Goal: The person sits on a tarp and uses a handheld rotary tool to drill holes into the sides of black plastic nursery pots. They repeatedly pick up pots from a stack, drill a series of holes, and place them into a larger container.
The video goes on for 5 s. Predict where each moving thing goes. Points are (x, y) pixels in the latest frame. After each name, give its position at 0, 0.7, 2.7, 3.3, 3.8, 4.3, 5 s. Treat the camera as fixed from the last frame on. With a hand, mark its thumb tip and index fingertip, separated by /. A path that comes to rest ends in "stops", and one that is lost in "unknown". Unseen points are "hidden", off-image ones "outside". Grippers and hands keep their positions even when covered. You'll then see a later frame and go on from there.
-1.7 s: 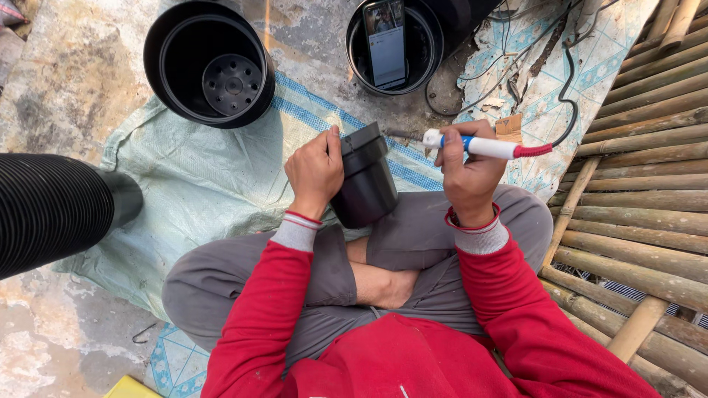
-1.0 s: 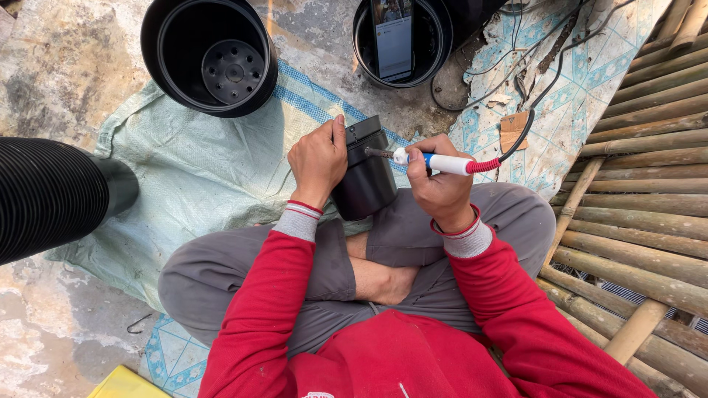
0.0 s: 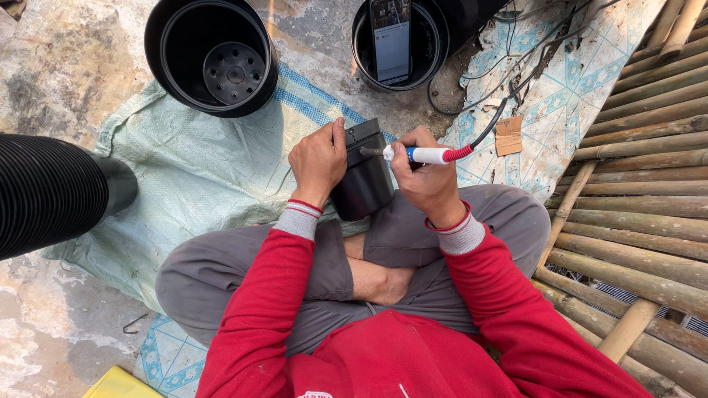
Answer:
white and blue soldering iron: (418, 155) (413, 162) (517, 99) (513, 102) (502, 104) (505, 105) (518, 115)
black plastic pot with pierced rim: (356, 134) (358, 133) hidden (163, 4) (200, 36) (192, 30) (230, 57)
black plastic nursery pot: (361, 182) (361, 183) outside hidden hidden hidden hidden
black plastic nursery pot: (211, 54) (211, 54) (211, 54) (211, 54) (211, 54) (224, 69) (289, 85)
left hand: (342, 120)/(339, 144) (343, 120)/(339, 145) outside (223, 81)/(216, 78) (253, 103)/(237, 97) (240, 89)/(230, 91) (256, 136)/(236, 129)
right hand: (395, 145)/(400, 149) (398, 150)/(402, 154) (534, 92)/(508, 81) (532, 97)/(508, 85) (521, 98)/(496, 87) (523, 99)/(498, 88) (530, 115)/(510, 95)

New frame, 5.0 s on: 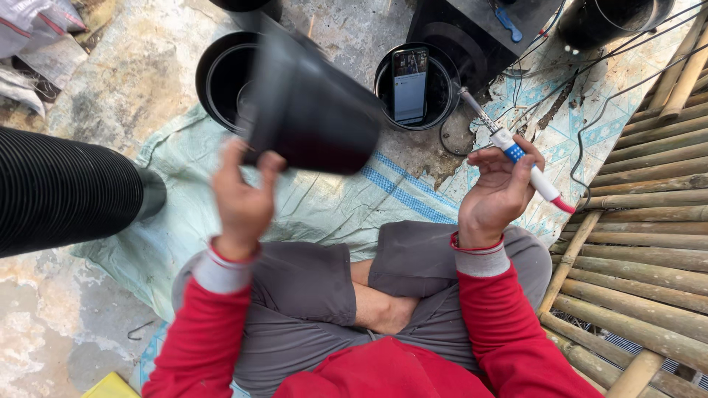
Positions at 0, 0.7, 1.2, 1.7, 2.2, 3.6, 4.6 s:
white and blue soldering iron: (520, 158) (434, 187) (449, 169) (470, 180) (444, 190) (425, 180) (478, 149)
black plastic pot with pierced rim: (271, 91) (383, 198) (391, 197) (379, 174) (376, 168) (379, 171) (389, 167)
black plastic nursery pot: (323, 114) (408, 243) (407, 246) (381, 214) (378, 206) (379, 211) (389, 218)
left hand: (284, 157)/(268, 150) (390, 252)/(384, 223) (390, 206)/(368, 219) (367, 157)/(360, 180) (363, 152)/(356, 182) (365, 155)/(359, 184) (338, 148)/(348, 182)
right hand: (531, 159)/(513, 140) (427, 183)/(427, 165) (439, 160)/(436, 153) (457, 169)/(455, 170) (429, 179)/(429, 180) (404, 171)/(411, 178) (492, 147)/(472, 139)

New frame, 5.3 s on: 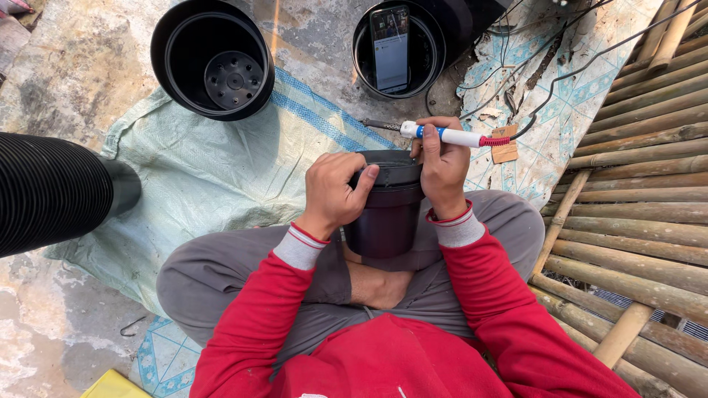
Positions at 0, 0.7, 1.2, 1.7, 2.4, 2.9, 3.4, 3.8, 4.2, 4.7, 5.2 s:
white and blue soldering iron: (436, 134) (452, 161) (429, 163) (427, 162) (411, 157) (404, 157) (450, 163) (448, 123) (453, 127) (444, 132) (468, 136)
black plastic pot with pierced rim: (383, 169) (358, 141) (358, 140) (356, 140) (356, 139) (356, 140) (356, 141) (379, 130) (385, 164) (384, 170) (369, 154)
black plastic nursery pot: (383, 219) (363, 187) (362, 188) (362, 187) (361, 188) (359, 188) (361, 187) (383, 202) (383, 218) (388, 222) (373, 201)
left hand: (379, 164)/(362, 175) (342, 129)/(335, 156) (343, 128)/(336, 158) (343, 128)/(336, 157) (340, 128)/(334, 157) (340, 130)/(334, 156) (341, 131)/(334, 154) (302, 138)/(332, 149) (330, 149)/(350, 139) (367, 165)/(353, 184) (341, 141)/(337, 168)
right hand: (428, 125)/(422, 124) (436, 147)/(435, 152) (413, 151)/(413, 153) (413, 151)/(413, 153) (391, 148)/(396, 152) (384, 150)/(391, 153) (437, 147)/(436, 149) (467, 115)/(444, 111) (458, 120)/(444, 120) (439, 122)/(431, 123) (457, 125)/(453, 121)

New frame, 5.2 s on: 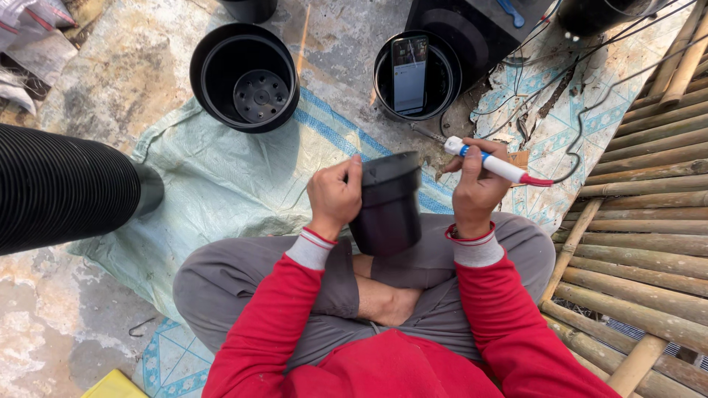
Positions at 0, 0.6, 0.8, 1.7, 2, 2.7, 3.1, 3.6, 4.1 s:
white and blue soldering iron: (481, 158) (456, 184) (451, 183) (437, 181) (439, 183) (438, 183) (432, 180) (424, 178) (417, 178)
black plastic pot with pierced rim: (385, 170) (375, 155) stops
black plastic nursery pot: (386, 216) (376, 199) stops
left hand: (359, 156)/(353, 182) (357, 140)/(355, 163) stops
right hand: (471, 147)/(468, 144) (443, 174)/(441, 174) (439, 171)/(437, 172) (423, 170)/(424, 171) (425, 172)/(427, 172) (426, 171)/(425, 172) (419, 171)/(419, 172) (408, 168)/(410, 171) (399, 169)/(404, 172)

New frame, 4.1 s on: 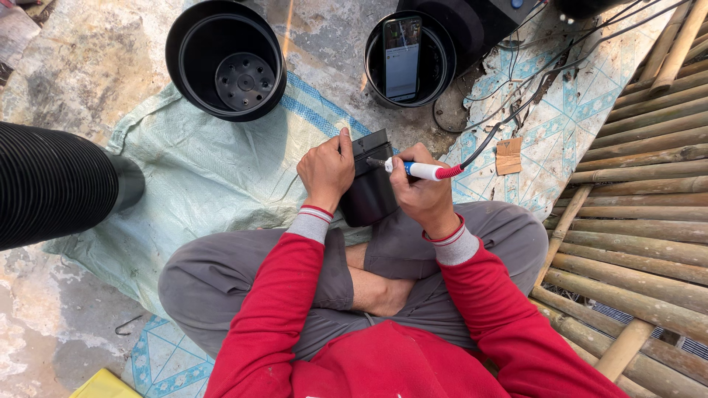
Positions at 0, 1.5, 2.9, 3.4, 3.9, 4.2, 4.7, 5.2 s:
white and blue soldering iron: (412, 168) (496, 126) (525, 124) (513, 127) (490, 127) stops
black plastic pot with pierced rim: (365, 145) (390, 201) outside (220, 50) (209, 53) (197, 48) (176, 46) (182, 56)
black plastic nursery pot: (366, 190) (406, 255) outside stops
black plastic nursery pot: (228, 67) (228, 67) (228, 67) (228, 67) (228, 67) (223, 68) (206, 69) (205, 75)
left hand: (347, 129)/(346, 155) (376, 260)/(368, 226) (153, 101)/(170, 71) (268, 107)/(252, 95) (254, 92)/(242, 90) (247, 85)/(239, 84) (230, 82)/(220, 81) (238, 92)/(225, 80)
right hand: (394, 159)/(399, 162) (511, 124)/(488, 121) (541, 118)/(518, 114) (529, 119)/(505, 117) (502, 119)/(482, 115) (503, 116)/(479, 114) stops

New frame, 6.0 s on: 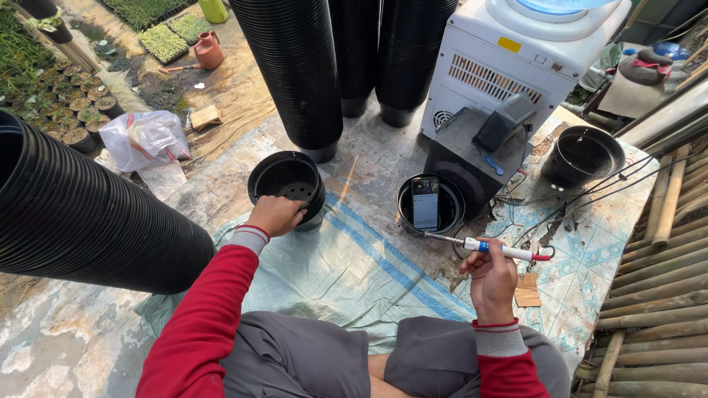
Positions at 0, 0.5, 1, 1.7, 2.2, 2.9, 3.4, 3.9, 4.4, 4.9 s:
white and blue soldering iron: (489, 247) (491, 248) (490, 249) (499, 267) (462, 261) (499, 261) (458, 276) (449, 276) (446, 275) (441, 273)
black plastic pot with pierced rim: (284, 186) (280, 180) (280, 177) (395, 257) (412, 275) (392, 253) stops
black plastic nursery pot: (294, 199) (292, 194) (290, 191) (429, 286) (412, 324) (391, 290) stops
left hand: (310, 210)/(305, 206) (306, 200)/(296, 201) (309, 200)/(300, 199) (400, 307)/(395, 279) (400, 324)/(400, 290) (374, 239)/(373, 250) (380, 242)/(375, 260) stops
right hand: (499, 238)/(480, 239) (500, 239)/(480, 239) (499, 241)/(481, 242) (506, 264)/(497, 248) (458, 258)/(454, 249) (501, 253)/(493, 251) (448, 265)/(447, 269) (438, 265)/(438, 269) (436, 265)/(436, 269) (429, 264)/(431, 267)

